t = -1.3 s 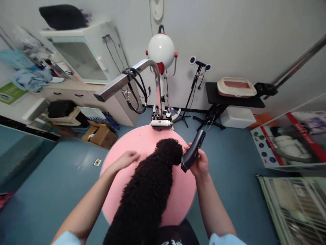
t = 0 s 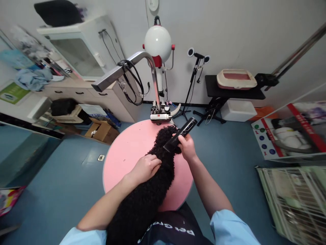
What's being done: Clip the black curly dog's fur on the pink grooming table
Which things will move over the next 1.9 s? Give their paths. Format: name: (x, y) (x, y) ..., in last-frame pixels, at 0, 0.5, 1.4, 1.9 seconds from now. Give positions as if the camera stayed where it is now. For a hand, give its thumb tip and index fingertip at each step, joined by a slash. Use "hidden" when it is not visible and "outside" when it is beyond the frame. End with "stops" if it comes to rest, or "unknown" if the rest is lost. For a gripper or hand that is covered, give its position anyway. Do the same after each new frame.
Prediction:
black electric hair clipper: (181, 135) (180, 134) (195, 137) (188, 124)
right hand: (177, 136)/(176, 134) (183, 134)/(183, 131) (198, 132)/(193, 132) (186, 124)/(186, 123)

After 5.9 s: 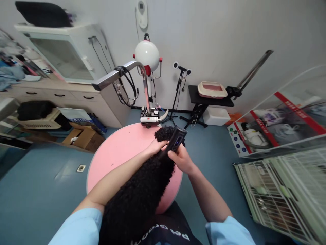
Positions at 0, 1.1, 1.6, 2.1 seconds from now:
black electric hair clipper: (175, 142) (190, 150) (173, 139) (173, 138)
right hand: (169, 150)/(168, 146) (187, 154)/(183, 143) (165, 151)/(165, 146) (164, 149)/(164, 146)

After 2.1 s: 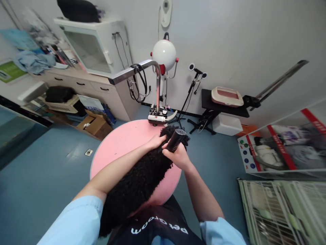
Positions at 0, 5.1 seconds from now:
black electric hair clipper: (175, 140) (184, 142)
right hand: (164, 149)/(165, 146) (172, 146)/(174, 142)

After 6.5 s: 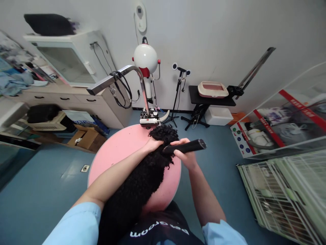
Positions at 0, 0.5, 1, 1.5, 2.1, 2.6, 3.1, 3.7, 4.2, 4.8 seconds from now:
black electric hair clipper: (185, 147) (183, 143) (176, 159) (169, 145) (153, 145) (149, 149) (156, 152) (175, 145) (160, 144) (163, 149)
black curly dog: (138, 182) (139, 181) (137, 185) (131, 195) (126, 199) (124, 201) (126, 198) (138, 185) (134, 190) (133, 193)
left hand: (164, 142)/(165, 133) (164, 141)/(165, 134) (162, 144)/(162, 135) (144, 172)/(148, 168) (137, 173)/(139, 175) (135, 175)/(138, 177) (140, 185)/(143, 186) (152, 163)/(147, 153) (153, 174)/(148, 158) (147, 180)/(145, 172)
right hand: (173, 153)/(174, 147) (172, 147)/(172, 146) (165, 165)/(168, 159) (161, 149)/(164, 149) (148, 147)/(153, 147) (145, 150)/(150, 150) (153, 158)/(154, 154) (165, 151)/(167, 145) (155, 150)/(155, 147) (157, 152)/(161, 156)

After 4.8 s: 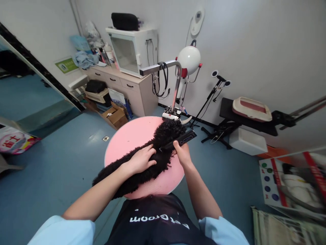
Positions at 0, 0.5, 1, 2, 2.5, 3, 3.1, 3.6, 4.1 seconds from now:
black electric hair clipper: (179, 141) (170, 141) (169, 137) (163, 136) (177, 160) (179, 138) (182, 143) (185, 149) (191, 156)
black curly dog: (141, 165) (137, 166) (136, 164) (132, 164) (141, 163) (146, 161) (146, 160) stops
left hand: (155, 161)/(156, 155) (149, 160)/(149, 162) (148, 159)/(149, 160) (142, 168)/(146, 150) (168, 142)/(173, 133) unknown
right hand: (173, 140)/(175, 147) (164, 142)/(167, 143) (164, 135)/(165, 136) (158, 143)/(160, 142) (169, 159)/(173, 154) (172, 142)/(172, 138) (174, 146)/(174, 141) (178, 151)/(177, 145) (180, 155)/(182, 147)

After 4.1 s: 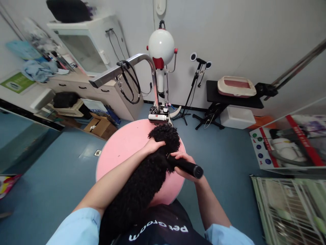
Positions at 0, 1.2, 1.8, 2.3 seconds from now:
black electric hair clipper: (185, 165) (188, 161) (194, 161) (199, 170)
right hand: (174, 166)/(174, 158) (178, 163)/(179, 155) (180, 163)/(181, 155) (182, 169)/(185, 161)

